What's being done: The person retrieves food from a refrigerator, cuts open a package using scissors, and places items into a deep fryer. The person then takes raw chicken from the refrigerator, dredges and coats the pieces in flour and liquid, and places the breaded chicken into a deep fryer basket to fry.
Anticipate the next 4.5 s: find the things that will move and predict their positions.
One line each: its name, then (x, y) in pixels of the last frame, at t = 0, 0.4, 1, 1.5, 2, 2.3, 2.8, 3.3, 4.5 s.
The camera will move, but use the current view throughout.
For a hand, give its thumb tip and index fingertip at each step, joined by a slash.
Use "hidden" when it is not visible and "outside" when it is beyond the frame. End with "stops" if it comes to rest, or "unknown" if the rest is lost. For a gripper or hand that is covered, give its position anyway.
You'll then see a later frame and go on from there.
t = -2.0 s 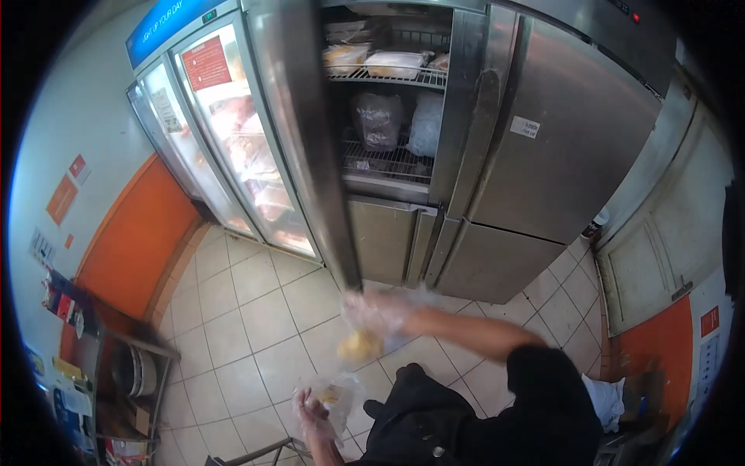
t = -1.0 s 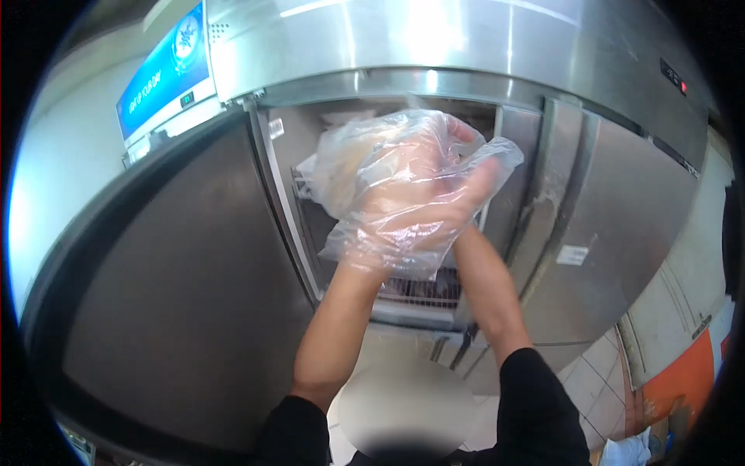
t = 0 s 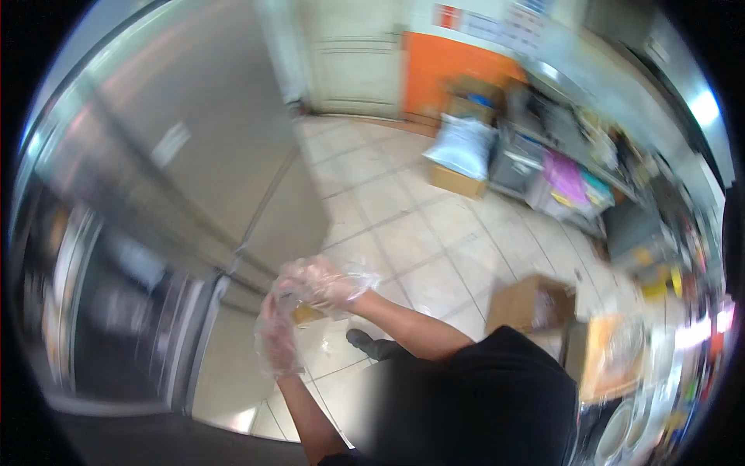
labelled clear bag of nuggets: (305, 305) (524, 239) (619, 207) (632, 165) (630, 155) (622, 158) (626, 164) (628, 164) (632, 160)
yellow-handled scissors: hidden hidden (613, 169) (613, 169) (613, 169) (614, 181) (626, 182) (626, 174) (624, 166)
left hand: (273, 310)/(279, 292) (507, 211)/(503, 219) (625, 192)/(623, 192) (632, 162)/(629, 161) (629, 152)/(626, 150) (624, 160)/(622, 159) (628, 164)/(627, 163) (630, 164)/(629, 164) (634, 161)/(634, 160)
right hand: (283, 288)/(285, 282) (540, 208)/(541, 199) (620, 208)/(623, 214) (628, 173)/(626, 177) (619, 166)/(618, 167) (620, 179)/(618, 179) (631, 182)/(632, 182) (630, 173)/(631, 175) (626, 163)/(626, 166)

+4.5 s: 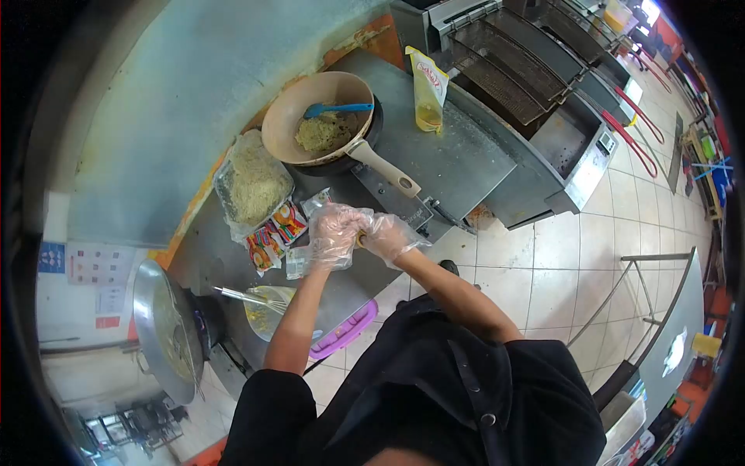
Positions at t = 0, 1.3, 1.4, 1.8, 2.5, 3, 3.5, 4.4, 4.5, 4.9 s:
labelled clear bag of nuggets: (353, 239) (343, 224) (340, 241) (361, 245) (533, 236) (599, 219) (582, 184) (564, 184) (564, 182) (551, 179)
yellow-handled scissors: (362, 238) (454, 184) stops
left hand: (362, 221)/(361, 216) (338, 243)/(356, 235) (333, 249)/(350, 233) (338, 252)/(358, 232) (516, 244)/(514, 225) (584, 226)/(574, 210) (554, 181)/(556, 173) (543, 176)/(548, 168) (545, 175)/(548, 167) (534, 167)/(533, 162)
right hand: (353, 243)/(366, 227) (361, 223)/(363, 223) (359, 255)/(363, 253) (394, 251)/(391, 241) (574, 268)/(577, 251) (627, 241)/(624, 227) (621, 213)/(616, 201) (588, 204)/(583, 170) (588, 199)/(585, 176) (575, 195)/(568, 178)

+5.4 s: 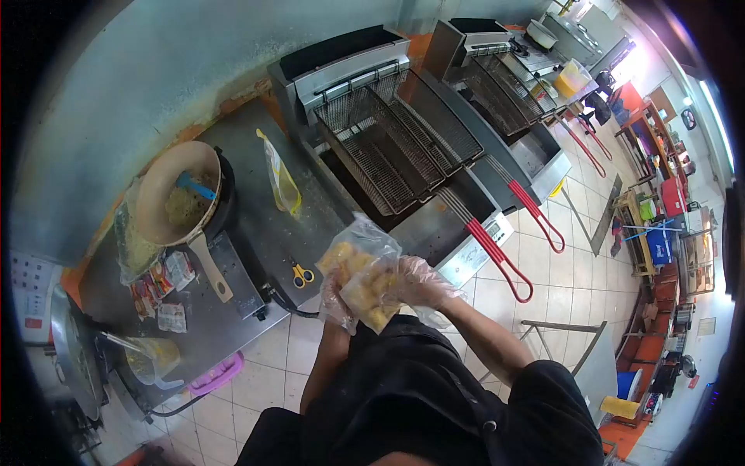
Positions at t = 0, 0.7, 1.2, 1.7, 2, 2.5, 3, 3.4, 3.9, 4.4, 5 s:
labelled clear bag of nuggets: (362, 274) (350, 202) (331, 189) (340, 234) (315, 255) (296, 282) (308, 326) (307, 352) (280, 455) outside outside
wire fryer basket with red handle: (372, 161) (372, 161) (372, 161) (372, 161) (383, 164) (398, 172) (376, 185) (373, 186) (373, 186) hidden hidden
yellow nugget: hidden (398, 196) (391, 182) (385, 169) (381, 161) (381, 161) hidden hidden hidden hidden hidden
left hand: (332, 268)/(350, 254) (319, 196)/(333, 186) (299, 192)/(315, 176) (311, 234)/(325, 218) (284, 265)/(298, 241) (285, 277)/(303, 258) (279, 321)/(299, 303) (277, 362)/(292, 335) (281, 460)/(272, 440) outside outside
right hand: (384, 290)/(383, 275) (390, 210)/(392, 188) (379, 184)/(376, 180) (395, 218)/(393, 189) (459, 235)/(475, 222) (477, 270)/(478, 264) (447, 257)/(452, 245) (338, 372)/(327, 335) (276, 464)/(271, 463) outside outside

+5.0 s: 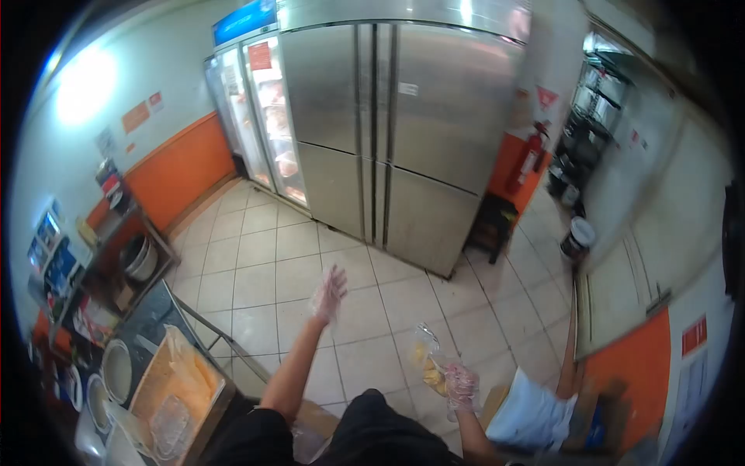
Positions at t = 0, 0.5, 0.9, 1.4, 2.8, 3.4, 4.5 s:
stainless steel upper freezer door: (326, 87) (331, 81) (340, 80) (241, 104) (368, 101) stops
labelled clear bag of nuggets: (431, 365) (419, 260) (409, 194) (348, 58) hidden hidden hidden
glass fridge door with pale notice: (241, 116) (241, 116) (241, 116) hidden (243, 98) (220, 93) (211, 104)
glass fridge door with red thawing sign: (276, 122) (276, 122) (276, 122) (276, 122) (276, 122) (276, 122) (284, 88)
left hand: (328, 273)/(335, 265) (364, 119)/(349, 117) (369, 103)/(358, 106) (230, 171)/(228, 171) (252, 93)/(248, 92) (211, 114)/(213, 112) (181, 123)/(180, 120)
right hand: (446, 372)/(445, 371) (436, 260)/(432, 262) (421, 193)/(418, 198) (363, 58)/(360, 58) (290, 150)/(287, 160) (249, 120)/(254, 121) (249, 79)/(253, 80)

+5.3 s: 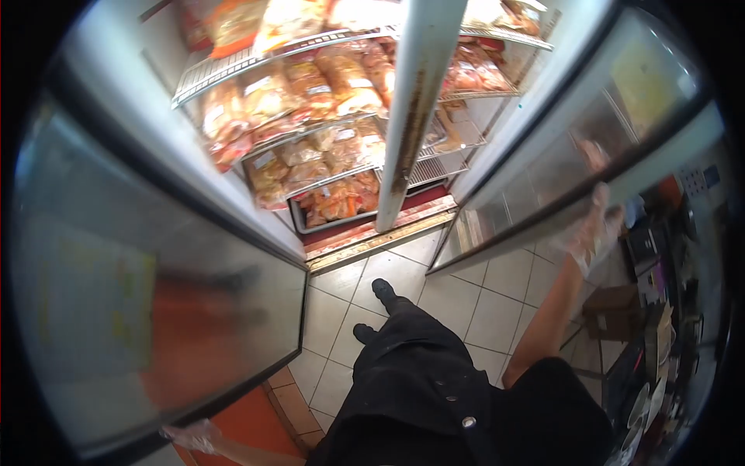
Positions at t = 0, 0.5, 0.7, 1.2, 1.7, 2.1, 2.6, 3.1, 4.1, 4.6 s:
glass fridge door with pale notice: (157, 309) (240, 321) (293, 310) (365, 241) (378, 236) (383, 219) (446, 208) (563, 167) hidden hidden
glass fridge door with red thawing sign: (565, 157) (589, 193) (589, 193) (589, 193) (589, 193) (589, 193) (589, 193) (478, 75) hidden hidden
plastic bag of raw chicken: hidden hidden hidden hidden hidden (451, 171) (472, 212) (529, 293) (661, 287) (664, 332)
left hand: (180, 420)/(161, 423) (249, 433)/(247, 444) (331, 420)/(328, 419) (417, 276)/(400, 275) (424, 258)/(406, 260) (421, 250)/(406, 250) (456, 252)/(425, 258) (565, 192)/(547, 180) (664, 269)/(661, 272) (675, 329)/(674, 329)
right hand: (605, 188)/(610, 187) (517, 125)/(516, 117) (458, 146)/(459, 141) (446, 163)/(451, 158) (440, 141)/(441, 142) (456, 169)/(452, 170) (483, 233)/(473, 224) (543, 308)/(539, 303) (662, 298)/(665, 295) (654, 332)/(651, 338)

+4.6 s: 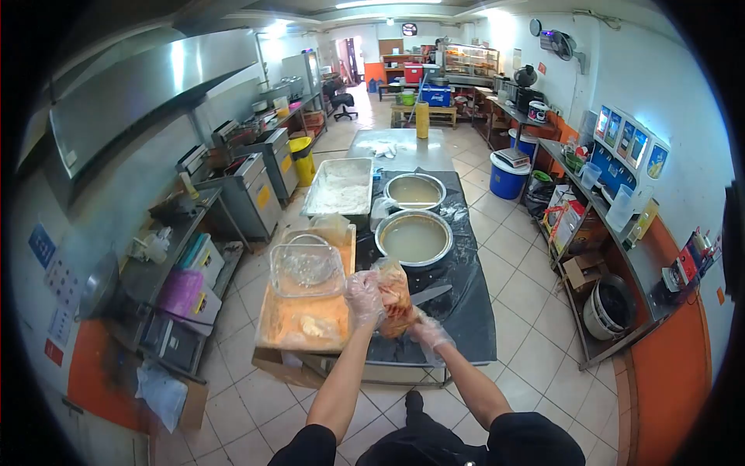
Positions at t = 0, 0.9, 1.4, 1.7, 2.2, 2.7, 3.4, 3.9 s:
plastic bag of raw chicken: (391, 299) (392, 242) (393, 268) (404, 270) (409, 279) (397, 278) (393, 276) (387, 268)
large red-handled knife: (421, 298) (400, 315) (470, 313) (462, 304) (457, 273) (419, 288) (393, 287) (420, 293)
left hand: (373, 274)/(374, 276) (394, 224)/(371, 230) (398, 260)/(378, 256) (408, 269)/(406, 256) (406, 277)/(413, 268) (391, 262)/(390, 258) (378, 258)/(380, 254) (358, 236)/(358, 240)
right hand: (408, 325)/(410, 316) (374, 316)/(378, 321) (455, 340)/(481, 322) (459, 340)/(471, 337) (450, 300)/(447, 307) (419, 304)/(415, 317) (394, 301)/(391, 316) (419, 313)/(417, 326)

